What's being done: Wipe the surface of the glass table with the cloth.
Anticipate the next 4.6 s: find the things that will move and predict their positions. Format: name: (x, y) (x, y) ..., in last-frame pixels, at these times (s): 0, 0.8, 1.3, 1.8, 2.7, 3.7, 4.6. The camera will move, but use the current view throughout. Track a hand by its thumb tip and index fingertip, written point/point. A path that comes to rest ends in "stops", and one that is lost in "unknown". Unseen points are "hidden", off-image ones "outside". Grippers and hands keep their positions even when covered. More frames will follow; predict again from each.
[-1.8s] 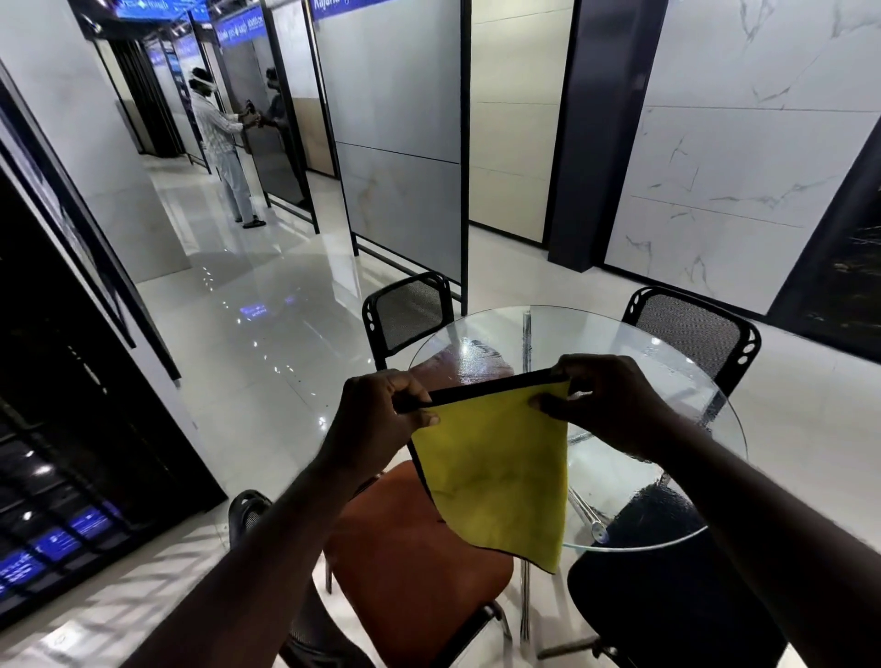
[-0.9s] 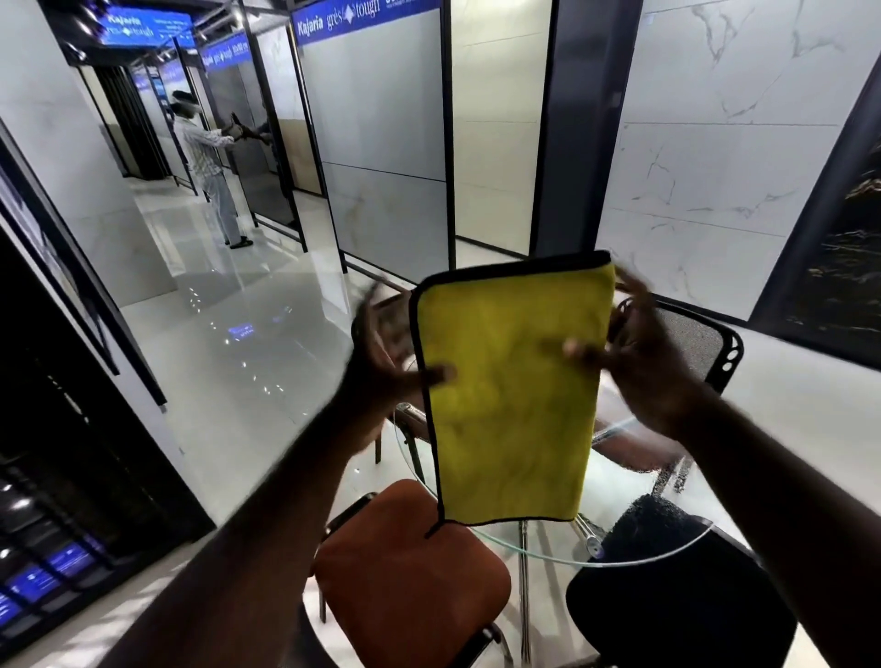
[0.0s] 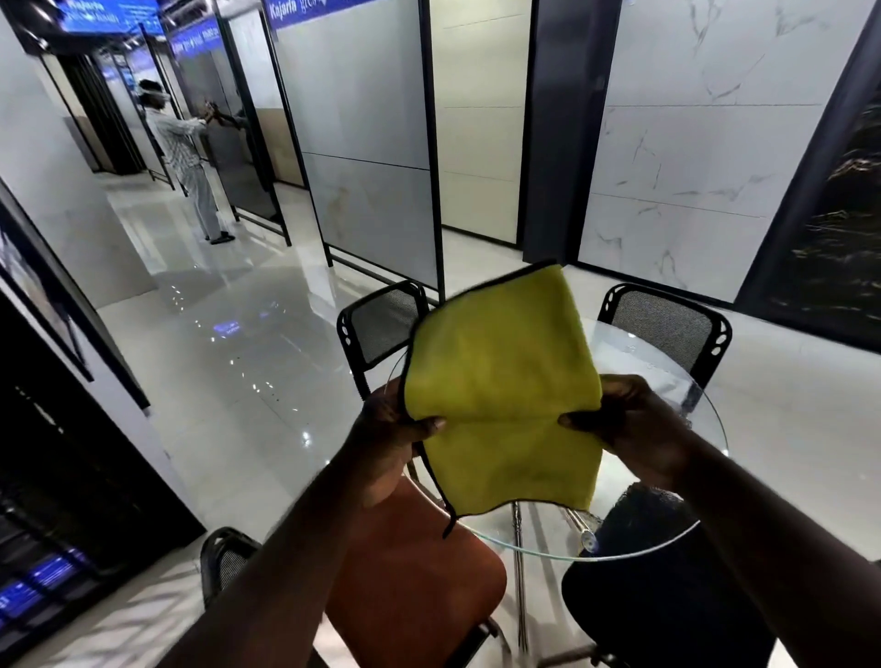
yellow cloth with black trim: (504, 399) (499, 421) (497, 424) (498, 420) (479, 454) (545, 428) (485, 497)
left hand: (451, 425)/(444, 392) (428, 399)/(437, 376) (402, 372)/(418, 357) (398, 375)/(417, 357) (414, 431)/(415, 405) (538, 399)/(519, 397) (473, 497)/(456, 493)
right hand: (568, 425)/(550, 399) (581, 376)/(574, 370) (588, 369)/(580, 359) (588, 363)/(581, 352) (578, 425)/(570, 407) (558, 424)/(563, 407) (499, 520)/(485, 486)

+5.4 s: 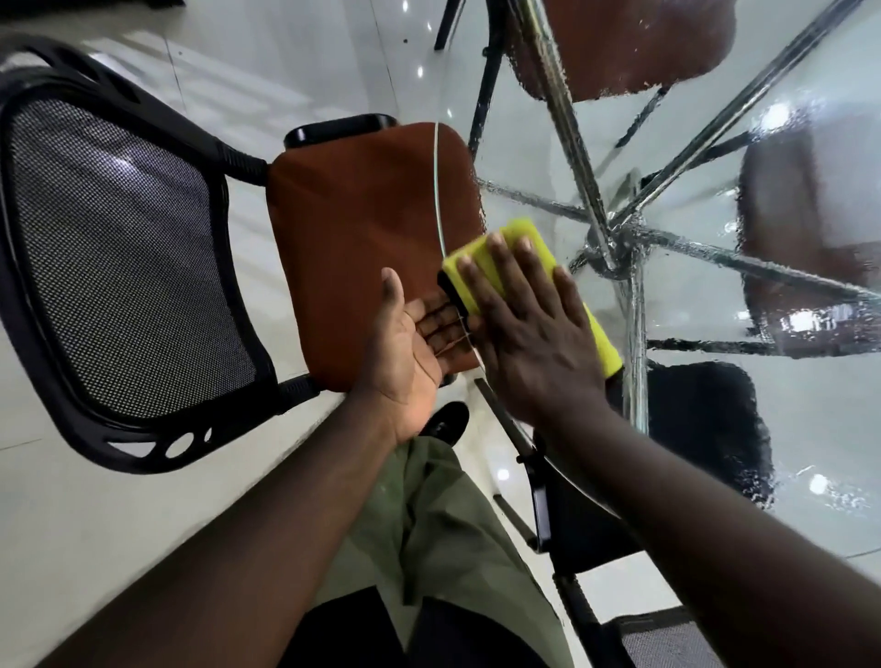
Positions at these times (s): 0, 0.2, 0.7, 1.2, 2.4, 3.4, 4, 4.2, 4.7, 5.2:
yellow cloth with black trim: (530, 300) (529, 276) (568, 307) (593, 279) (604, 237) (575, 158) (556, 216) (607, 167) (663, 190) (674, 214)
left hand: (388, 275)/(461, 293) (390, 264)/(467, 293) (441, 272)/(468, 295) (477, 314)/(465, 300) (475, 316)/(462, 301) (471, 323)/(457, 305) (471, 316)/(465, 301) (466, 311)/(463, 285) (474, 314)/(473, 222) (508, 277)/(481, 221)
right hand: (482, 322)/(479, 260) (480, 283)/(481, 221) (523, 328)/(510, 271) (544, 307)/(525, 251) (554, 232)/(590, 167) (523, 144)/(550, 72) (518, 243)/(511, 174) (575, 172)/(583, 103) (632, 193)/(659, 127) (639, 211)/(675, 142)

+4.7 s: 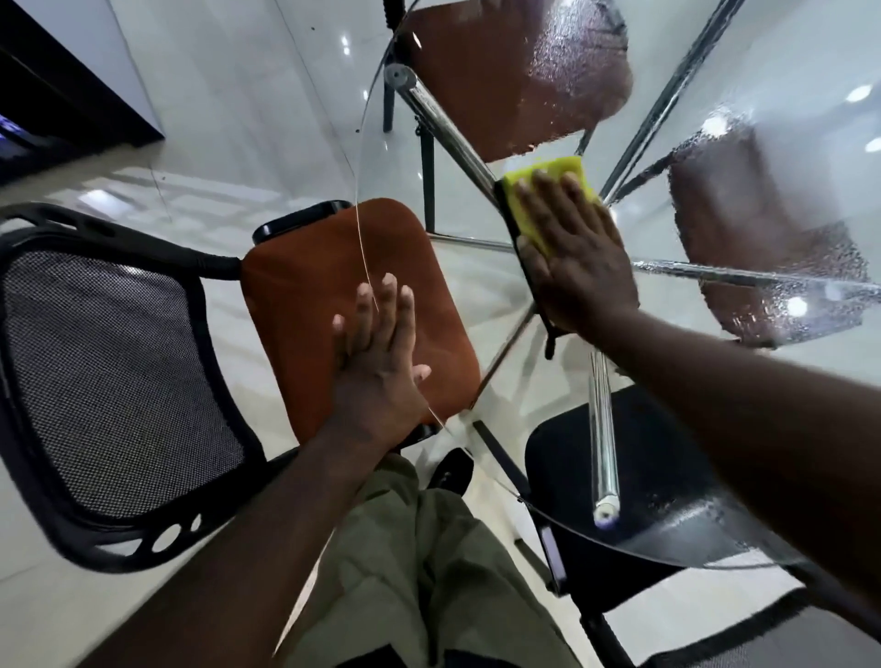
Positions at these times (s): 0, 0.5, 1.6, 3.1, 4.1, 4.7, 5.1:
yellow cloth with black trim: (557, 234) (571, 252) (612, 308) (631, 344) (678, 434) (615, 444) (653, 453)
left hand: (420, 367)/(400, 289) (438, 331)/(408, 286) (495, 307)/(481, 238) (495, 308)/(481, 240) (502, 311)/(483, 242) (507, 316)/(485, 242) (533, 353)/(544, 276)
right hand: (532, 241)/(541, 184) (541, 255)/(556, 195) (568, 304)/(591, 247) (605, 343)/(620, 291) (651, 410)/(702, 382) (571, 439)/(608, 393) (611, 450)/(643, 400)

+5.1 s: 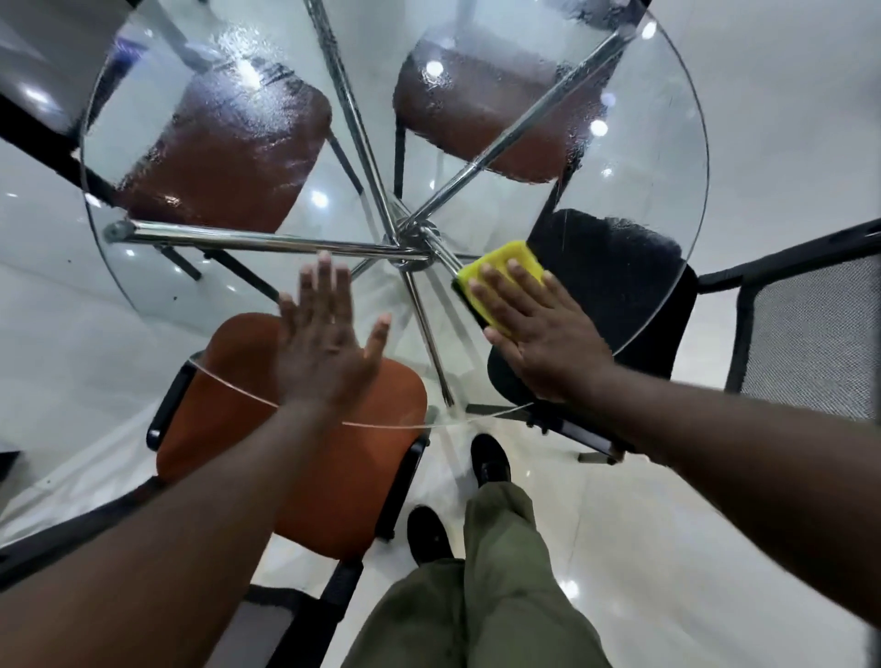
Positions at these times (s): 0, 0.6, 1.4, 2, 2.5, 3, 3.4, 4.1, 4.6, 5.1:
yellow cloth with black trim: (516, 300) (472, 217) (490, 236) (609, 345) (599, 356) (573, 374) (636, 328) (482, 333) (366, 293) (265, 299)
left hand: (379, 317)/(333, 262) (431, 336)/(401, 277) (433, 338)/(405, 277) (435, 337)/(403, 278) (435, 337)/(403, 277) (433, 336)/(402, 277) (432, 338)/(402, 277) (340, 413)/(287, 378) (308, 451)/(277, 407) (304, 452)/(289, 420)
right hand: (491, 326)/(478, 275) (458, 250)/(434, 209) (468, 261)/(447, 217) (577, 332)/(622, 301) (593, 324)/(616, 329) (566, 349)/(595, 354) (621, 311)/(666, 315) (450, 364)/(427, 309) (338, 315)/(319, 260) (243, 340)/(201, 302)

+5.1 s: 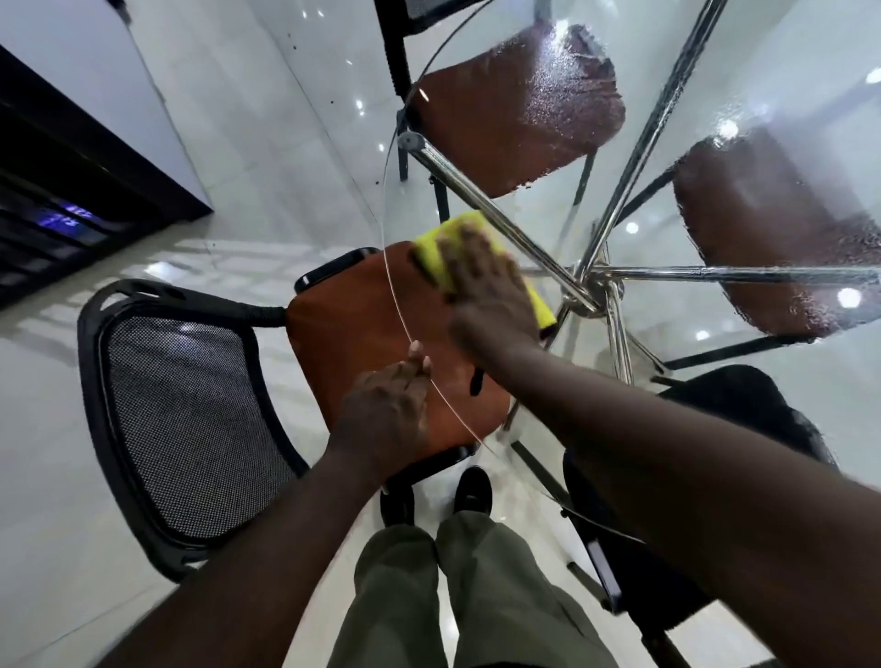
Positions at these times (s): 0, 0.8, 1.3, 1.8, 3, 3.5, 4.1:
yellow cloth with black trim: (479, 280) (557, 342) (627, 431) (428, 477) outside outside outside
left hand: (414, 409)/(418, 373) (484, 390)/(432, 366) (490, 400)/(432, 376) (174, 477)/(185, 396) outside outside outside
right hand: (441, 298)/(434, 246) (530, 360)/(520, 308) (594, 430)/(610, 378) (441, 435)/(428, 404) outside outside outside

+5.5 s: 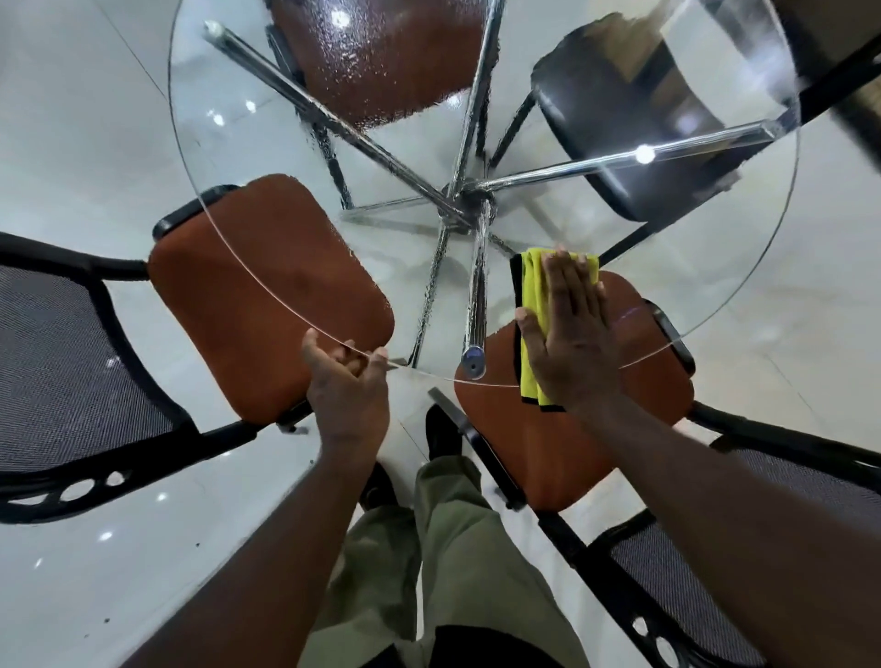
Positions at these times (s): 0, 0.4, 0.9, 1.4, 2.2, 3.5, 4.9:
yellow cloth with black trim: (555, 325) (535, 284) (509, 281) (495, 249) (489, 319) (368, 302) (332, 290)
left hand: (379, 351)/(315, 331) (367, 353)/(321, 333) (371, 355)/(324, 337) (373, 355)/(323, 337) (368, 360)/(331, 340) (220, 327)/(313, 324) (258, 328)/(264, 336)
right hand: (528, 311)/(556, 259) (507, 272)/(516, 220) (489, 268)/(478, 219) (476, 250)/(465, 201) (459, 318)/(459, 262) (347, 312)/(317, 271) (307, 301)/(269, 261)

